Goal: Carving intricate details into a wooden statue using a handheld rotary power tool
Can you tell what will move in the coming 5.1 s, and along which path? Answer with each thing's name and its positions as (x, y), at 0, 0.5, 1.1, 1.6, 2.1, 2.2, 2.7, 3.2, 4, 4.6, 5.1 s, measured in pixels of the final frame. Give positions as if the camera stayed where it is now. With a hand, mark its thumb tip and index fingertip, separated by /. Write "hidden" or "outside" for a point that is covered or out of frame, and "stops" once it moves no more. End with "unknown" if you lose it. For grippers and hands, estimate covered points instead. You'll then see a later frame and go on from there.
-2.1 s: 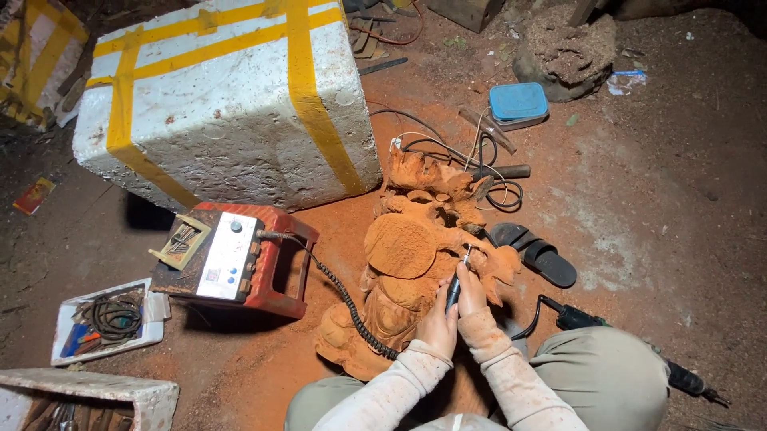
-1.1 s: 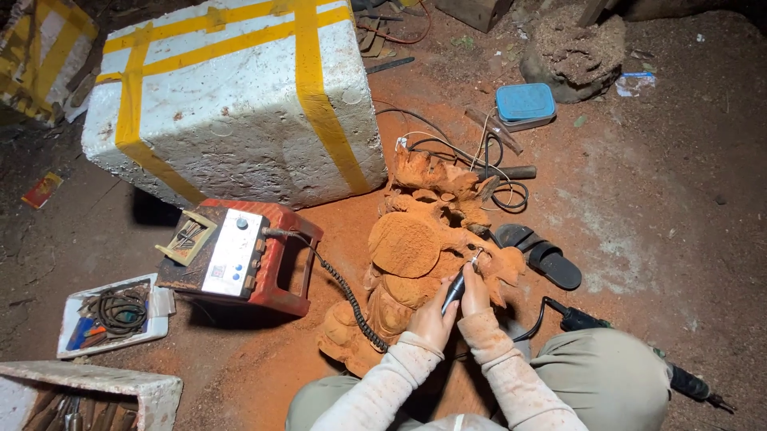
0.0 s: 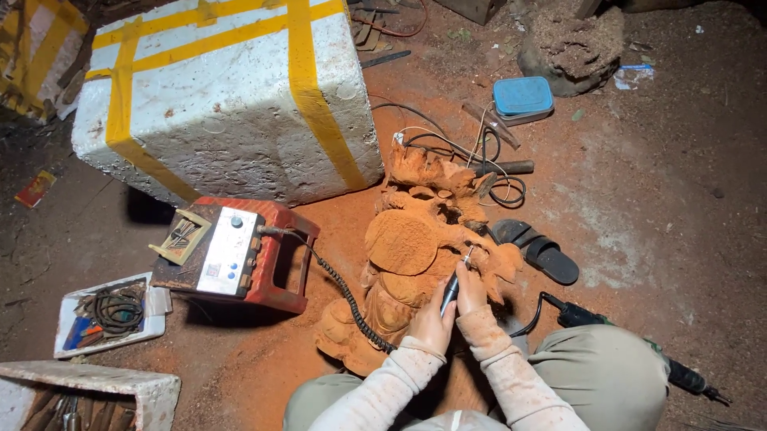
black pen-style rotary carving handpiece: (451, 291) (451, 287) (452, 287) (451, 287) (452, 287) (452, 287) (453, 287) (434, 265) (446, 245) (444, 247) (440, 249)
left hand: (451, 306)/(441, 282) (449, 304)/(441, 280) (453, 302)/(450, 282) (451, 302)/(447, 285) (453, 302)/(448, 281) (452, 302)/(449, 282) (449, 305)/(446, 281) (432, 277)/(432, 257) (435, 249)/(439, 235) (434, 253)/(440, 234) (433, 258)/(439, 237)
right hand: (463, 264)/(448, 284) (463, 264)/(451, 281) (461, 263)/(445, 281) (457, 261)/(444, 281) (460, 262)/(444, 279) (462, 263)/(447, 280) (467, 266)/(452, 282) (456, 245)/(438, 251) (466, 236)/(446, 239) stops

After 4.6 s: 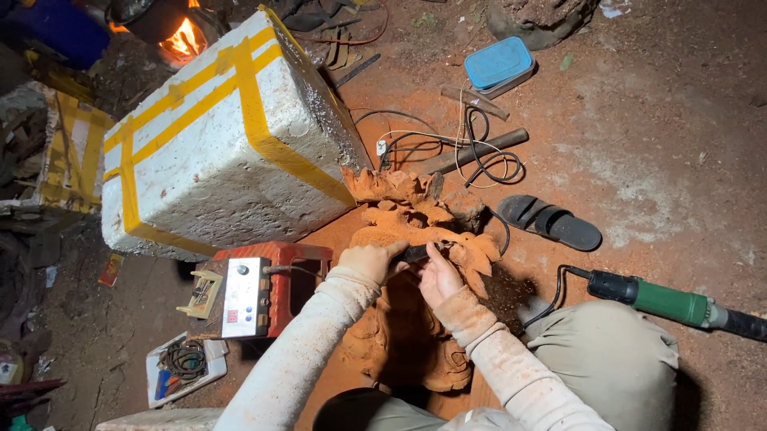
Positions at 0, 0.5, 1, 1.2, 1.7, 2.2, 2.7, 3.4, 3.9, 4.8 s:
black pen-style rotary carving handpiece: (413, 254) (413, 257) (416, 262) (415, 263) (413, 260) (414, 260) (410, 262) (429, 277) (432, 276) (442, 284)
left hand: (402, 263)/(407, 242) (404, 268)/(407, 245) (404, 271)/(410, 249) (403, 276)/(406, 251) (401, 274)/(403, 251) (403, 274)/(406, 249) (399, 275)/(403, 252) (417, 295)/(420, 268) (418, 293)/(420, 269) (438, 302)/(434, 274)
right hand: (430, 240)/(414, 246) (432, 239)/(419, 241) (430, 230)/(432, 246) (427, 232)/(429, 247) (426, 240)/(422, 245) (431, 241)/(419, 242) (427, 245)/(412, 247) (439, 258)/(444, 264) (451, 256)/(449, 266) (447, 257)/(449, 272)

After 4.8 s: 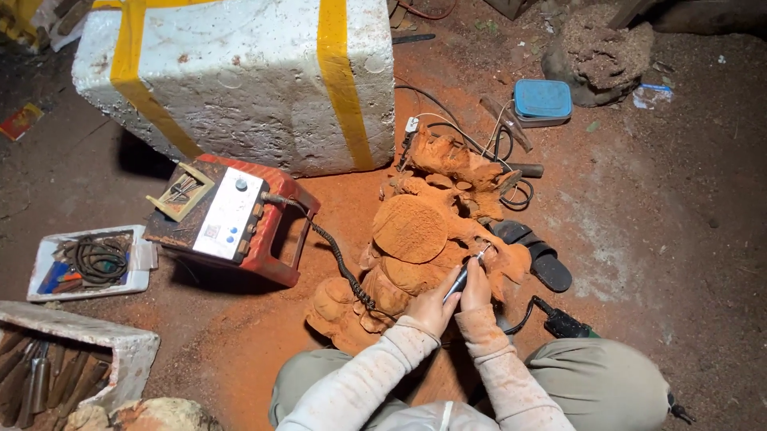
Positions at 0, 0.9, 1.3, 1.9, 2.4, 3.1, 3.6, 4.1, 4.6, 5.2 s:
right hand: (471, 258)/(460, 272) (477, 258)/(468, 266) (482, 257)/(471, 268) (489, 258)/(482, 271) (494, 261)/(471, 274) (491, 262)/(477, 278) (482, 262)/(476, 278) (486, 258)/(463, 272) (485, 256)/(463, 270) (490, 257)/(471, 266)

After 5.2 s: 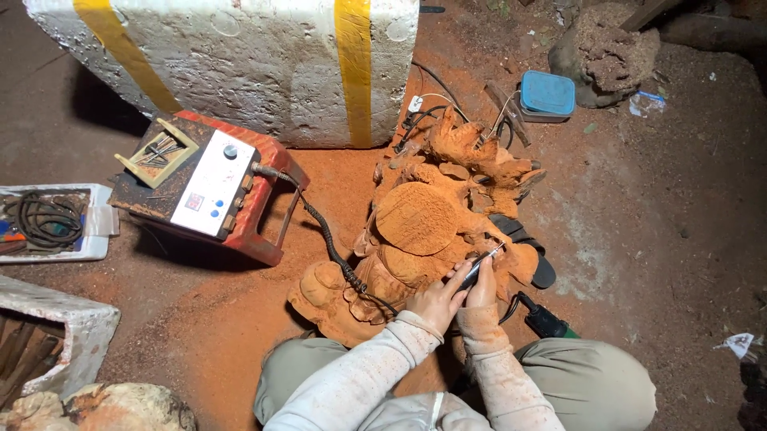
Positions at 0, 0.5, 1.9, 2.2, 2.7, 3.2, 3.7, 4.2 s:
black pen-style rotary carving handpiece: (470, 274) (468, 272) (454, 243) (465, 240) (465, 241) (470, 250) (463, 256) (467, 264)
left hand: (464, 295)/(470, 266) (462, 294)/(467, 267) (450, 253)/(455, 236) (459, 245)/(463, 228) (460, 248)/(465, 230) (466, 258)/(470, 238) (469, 270)/(475, 247) (467, 280)/(467, 255)
right hand: (493, 257)/(472, 264) (487, 256)/(467, 265) (477, 234)/(454, 234) (486, 230)/(458, 227) (486, 235)/(459, 231) (497, 240)/(470, 235) (481, 245)/(465, 238) (490, 250)/(473, 239)

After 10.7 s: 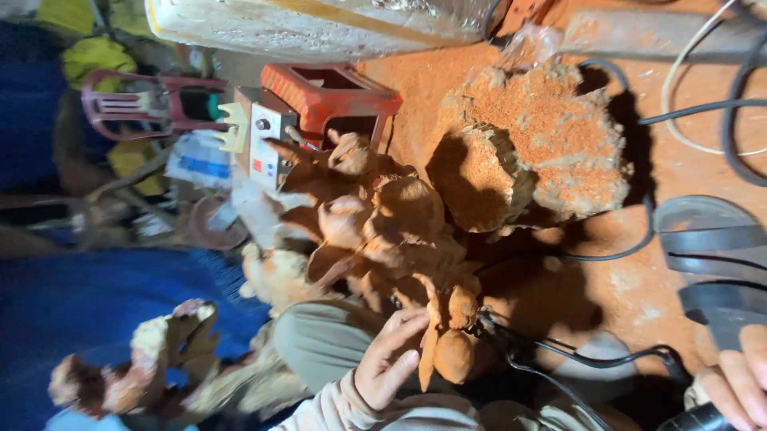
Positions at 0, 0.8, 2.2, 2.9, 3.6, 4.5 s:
black pen-style rotary carving handpiece: hidden hidden (429, 414) (432, 418) (436, 429) outside
left hand: (419, 355)/(431, 322) outside/(425, 420) (411, 425)/(445, 396) outside/(454, 402) outside/(461, 417) outside/(465, 420)

